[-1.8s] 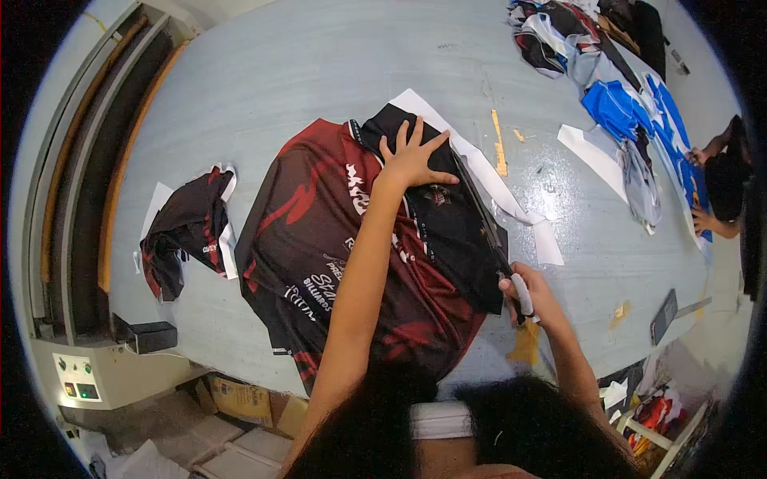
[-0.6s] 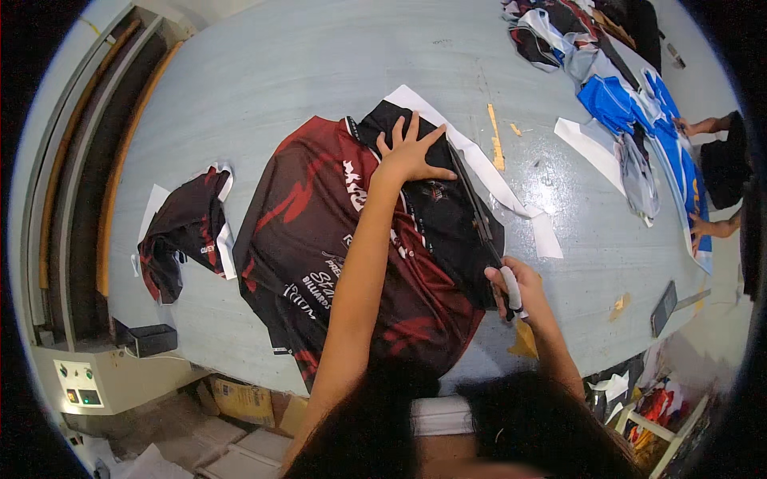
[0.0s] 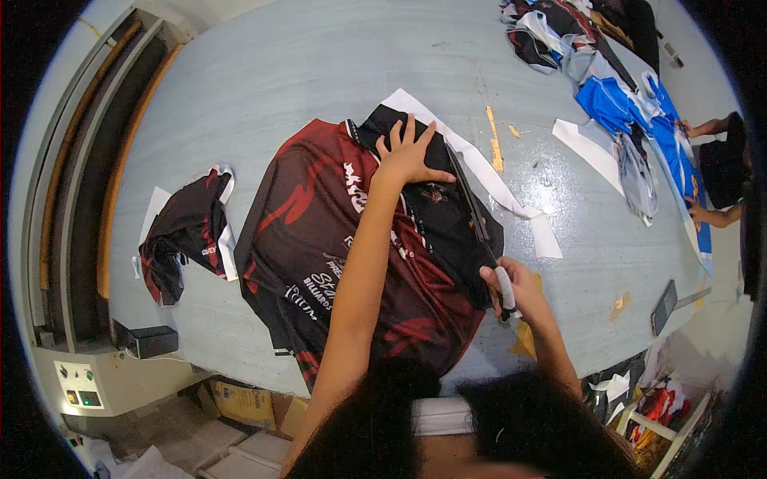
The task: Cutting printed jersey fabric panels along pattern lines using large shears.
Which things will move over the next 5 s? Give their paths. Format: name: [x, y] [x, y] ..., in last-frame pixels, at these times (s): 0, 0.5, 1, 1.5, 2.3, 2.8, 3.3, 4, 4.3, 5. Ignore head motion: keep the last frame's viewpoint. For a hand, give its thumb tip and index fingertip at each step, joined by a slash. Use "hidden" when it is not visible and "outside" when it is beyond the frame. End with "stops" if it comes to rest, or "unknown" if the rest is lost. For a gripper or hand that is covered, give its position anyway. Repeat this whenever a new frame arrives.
right hand: [480, 268]/[494, 282] [478, 262]/[493, 275] [480, 264]/[496, 277] [480, 265]/[494, 277] [468, 263]/[480, 269] [471, 261]/[478, 270] [468, 264]/[479, 271] [471, 267]/[481, 272] [473, 267]/[482, 271] [489, 262]/[487, 263]

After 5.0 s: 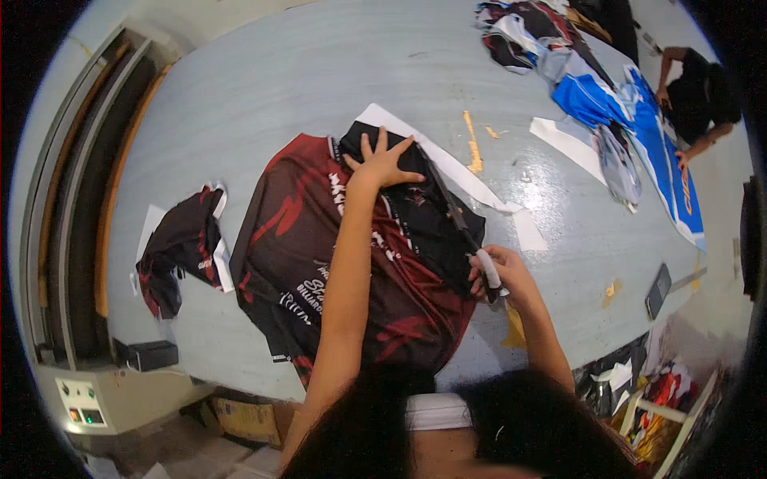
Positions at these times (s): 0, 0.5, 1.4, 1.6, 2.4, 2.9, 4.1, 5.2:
right hand: [473, 260]/[472, 262] [480, 263]/[476, 261] [466, 248]/[473, 252] [462, 247]/[472, 249] [462, 250]/[471, 252] [460, 244]/[470, 251] [456, 245]/[468, 250] [452, 247]/[468, 250]

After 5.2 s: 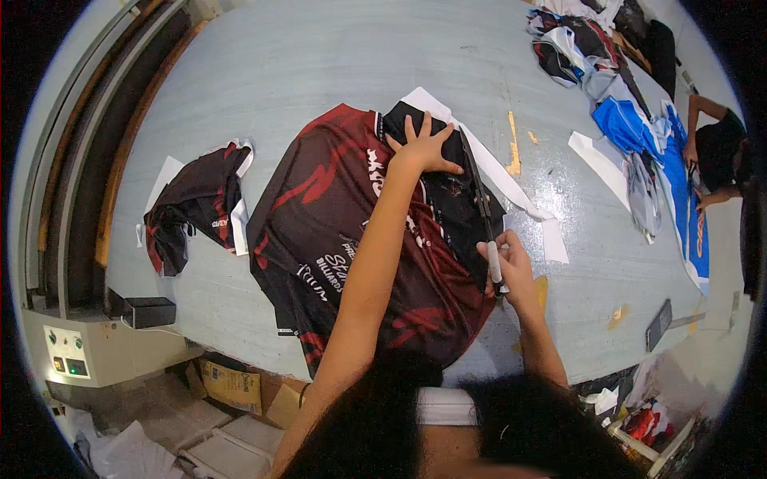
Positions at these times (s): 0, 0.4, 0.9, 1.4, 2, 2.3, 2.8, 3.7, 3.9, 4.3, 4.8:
large black shears: [485, 210] [506, 225] [514, 256] [515, 240] [504, 225] [501, 222] [500, 224] [490, 204] [491, 205] [485, 195] [476, 186]
right hand: [482, 244]/[496, 249] [526, 250]/[521, 266] [530, 295]/[531, 298] [524, 270]/[525, 276] [511, 251]/[516, 262] [506, 253]/[516, 263] [504, 258]/[515, 267] [494, 237]/[505, 244] [496, 239]/[506, 248] [487, 220]/[501, 237] [479, 210]/[490, 230]

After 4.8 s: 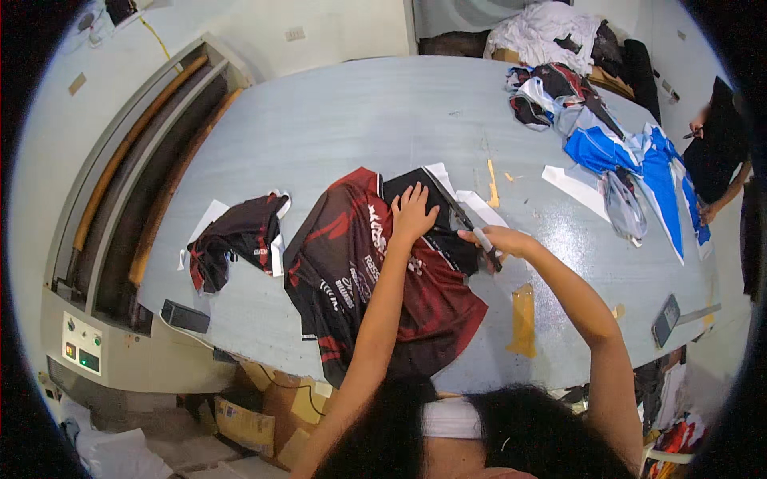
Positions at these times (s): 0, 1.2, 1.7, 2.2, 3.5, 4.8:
large black shears: [464, 219] [457, 207] [523, 263] [604, 319] [559, 279] [559, 279]
red and black jersey panel with many white logos: [383, 273] [383, 273] [383, 273] [383, 273] [384, 272] [424, 257]
long white fabric strip: [476, 205] [476, 205] [532, 222] hidden hidden hidden
right hand: [463, 233]/[479, 254] [452, 222]/[470, 239] [530, 284]/[531, 303] [572, 323]/[568, 325] [434, 348]/[433, 308] [459, 246]/[455, 209]

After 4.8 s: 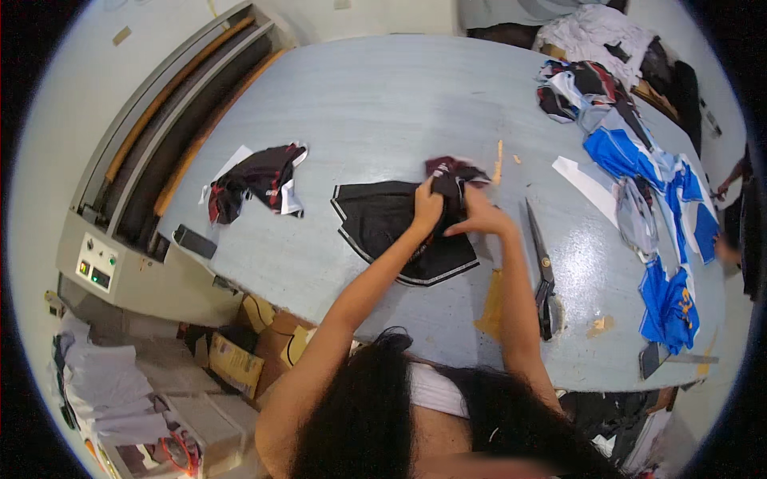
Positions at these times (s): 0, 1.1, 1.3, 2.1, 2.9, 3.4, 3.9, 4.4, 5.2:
red and black jersey panel with many white logos: [419, 222] [504, 191] [587, 99] [612, 107] stops
red and black jersey panel with wavy red stripes: [256, 176] [256, 176] [256, 176] [256, 176] [256, 176] [263, 175] [414, 194] [477, 208] [498, 223]
left hand: [439, 182]/[444, 182] [419, 211]/[442, 190] [413, 200]/[432, 171] [463, 197]/[450, 163] [448, 182]/[435, 162] [330, 174]/[322, 176] [439, 180]/[437, 163] [388, 189]/[376, 174] [383, 248]/[409, 243]
right hand: [454, 216]/[457, 181] [542, 185]/[523, 170] [617, 115]/[620, 89] [404, 182]/[405, 149] [418, 191]/[419, 170] [413, 189]/[418, 170] [578, 167]/[579, 154] [625, 170]/[627, 161] [636, 215]/[655, 189]

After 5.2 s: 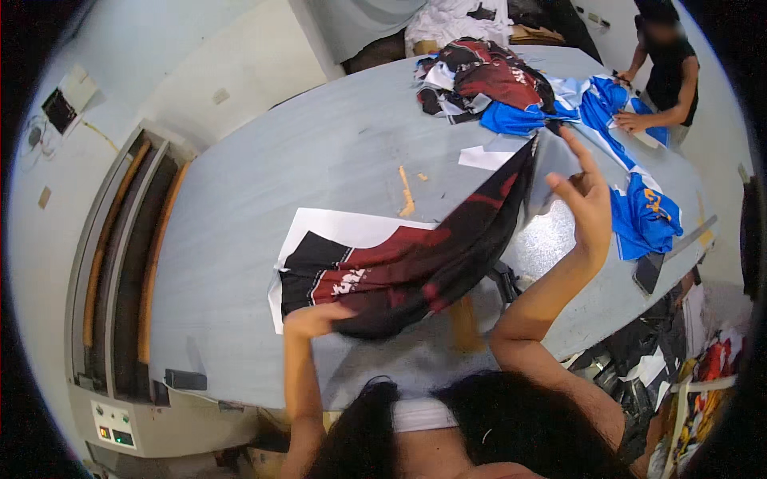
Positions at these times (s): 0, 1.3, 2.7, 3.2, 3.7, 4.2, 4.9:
red and black jersey panel with wavy red stripes: [413, 263] [373, 275] [371, 269] [358, 282] [373, 295] [333, 206] [286, 203]
left hand: [340, 318]/[360, 305] [400, 251]/[407, 234] [235, 238]/[242, 238] [307, 238]/[308, 238] [367, 323]/[351, 300] [253, 186]/[244, 174] [243, 289]/[246, 279]
right hand: [550, 178]/[561, 137] [432, 224]/[432, 206] [504, 211]/[502, 191] [421, 251]/[424, 243] [464, 319]/[455, 298] [411, 149]/[407, 142] [408, 220]/[404, 216]

